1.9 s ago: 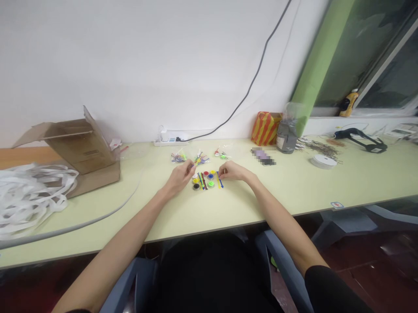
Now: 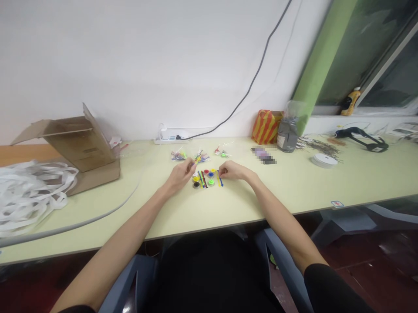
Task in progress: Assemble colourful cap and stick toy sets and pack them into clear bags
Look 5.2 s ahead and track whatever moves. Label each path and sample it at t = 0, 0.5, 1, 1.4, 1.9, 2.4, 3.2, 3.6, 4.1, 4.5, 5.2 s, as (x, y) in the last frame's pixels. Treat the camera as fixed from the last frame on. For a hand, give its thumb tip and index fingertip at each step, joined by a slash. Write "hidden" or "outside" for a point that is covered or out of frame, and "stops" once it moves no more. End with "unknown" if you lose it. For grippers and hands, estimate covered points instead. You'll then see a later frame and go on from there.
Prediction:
blue cap: hidden hidden (199, 169) (203, 171) (211, 167) (215, 177) (218, 176) stops
left hand: (196, 166)/(194, 169) (196, 166)/(194, 169) (203, 172)/(200, 169) (208, 177)/(201, 172) (201, 168)/(199, 158) (193, 164)/(195, 156) (194, 165)/(196, 158) stops
right hand: (222, 178)/(221, 178) (222, 178)/(220, 178) (208, 169)/(207, 171) (203, 173)/(204, 172) (211, 168)/(211, 169) (217, 178)/(215, 177) (219, 176)/(216, 176) (221, 176)/(219, 175) (220, 172)/(217, 173) (219, 173)/(216, 174) (226, 169)/(221, 168)

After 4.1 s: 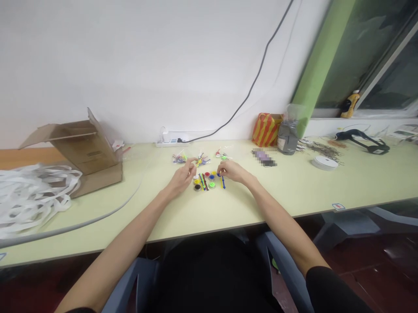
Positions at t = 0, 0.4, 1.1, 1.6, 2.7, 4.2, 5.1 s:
right hand: (221, 174)/(218, 175) (220, 176)/(217, 176) (227, 172)/(222, 171) (224, 174)/(220, 174) (221, 177)/(218, 176) (229, 169)/(223, 167) (228, 170)/(221, 168)

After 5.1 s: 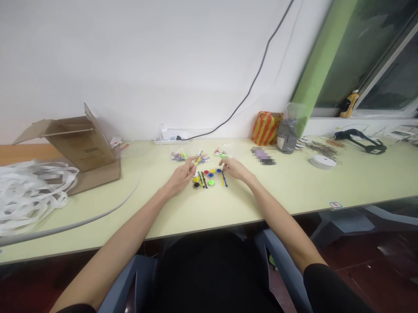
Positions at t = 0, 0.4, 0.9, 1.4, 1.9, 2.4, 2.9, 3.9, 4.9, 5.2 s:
left hand: (196, 168)/(199, 161) (196, 167)/(200, 161) (196, 168)/(199, 161) (196, 167)/(199, 161) (196, 168)/(200, 161) (192, 166)/(197, 160) (191, 167)/(197, 162) (193, 167)/(198, 166) (203, 174)/(207, 173) (203, 173)/(208, 172)
right hand: (227, 169)/(220, 167) (225, 169)/(221, 168) (228, 178)/(228, 179) (228, 178)/(225, 179) (229, 178)/(227, 178) (222, 167)/(219, 167) (215, 168)/(212, 168) (214, 170)/(213, 171) (214, 165)/(214, 166) (216, 162)/(215, 163)

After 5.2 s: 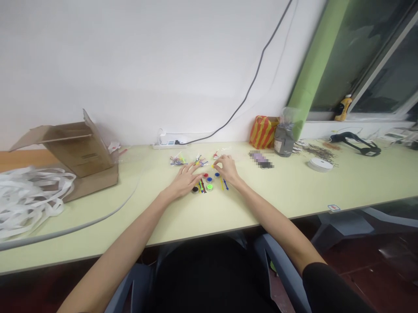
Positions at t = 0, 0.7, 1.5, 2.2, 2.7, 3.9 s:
yellow cap: (215, 168) (216, 164) (217, 164) (218, 164) (216, 167) (221, 161)
left hand: (201, 178)/(207, 176) (193, 171)/(198, 168) (201, 176)/(207, 174) (202, 176)/(208, 174) (205, 178)/(211, 175) (185, 171)/(192, 159)
right hand: (215, 166)/(214, 167) (216, 164)/(216, 165) (217, 163)/(217, 164) (217, 163)/(217, 163) (216, 165)/(215, 166) (222, 160)/(222, 160)

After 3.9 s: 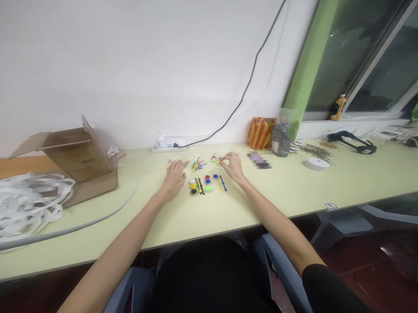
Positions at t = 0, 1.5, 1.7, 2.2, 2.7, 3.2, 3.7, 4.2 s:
yellow cap: (219, 163) (216, 181) stops
green cap: hidden hidden hidden (221, 161) (220, 160) (213, 160) (201, 174) (182, 169)
left hand: (184, 174)/(191, 162) (186, 175)/(194, 166) (186, 175)/(193, 167) (185, 176)/(193, 169) (185, 176)/(193, 169) (197, 175)/(198, 166) (202, 179)/(202, 179) (186, 168)/(186, 170)
right hand: (221, 162)/(220, 162) (220, 167)/(218, 167) (216, 164)/(212, 161) (223, 160)/(222, 158) (220, 161)/(219, 162) (213, 159)/(214, 160) (204, 173)/(207, 174) (230, 173)/(232, 173)

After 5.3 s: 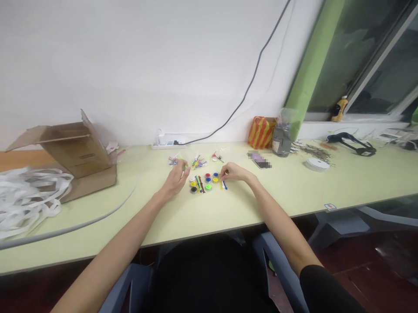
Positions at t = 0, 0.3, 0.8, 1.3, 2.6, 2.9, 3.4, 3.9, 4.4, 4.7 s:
green cap: (185, 166) (185, 168) (197, 173) (199, 175) (216, 186) (216, 186) (216, 186) (216, 186) hidden hidden
green stick: hidden hidden hidden hidden hidden hidden hidden (208, 157) (196, 168) (195, 170)
left hand: (189, 168)/(189, 169) (190, 168)/(189, 169) (202, 176)/(199, 171) (205, 180)/(202, 176) (196, 173)/(197, 163) (195, 172)/(195, 157) (195, 173)/(195, 161) (196, 173)/(196, 161) (198, 173)/(196, 174) (198, 175)/(198, 173)
right hand: (222, 181)/(221, 180) (221, 181)/(221, 180) (206, 174)/(206, 175) (201, 177)/(202, 176) (218, 187)/(216, 186) (219, 173)/(219, 171) (217, 161)/(213, 158) (208, 158)/(207, 158) (196, 168)/(199, 169) (196, 172)/(196, 172)

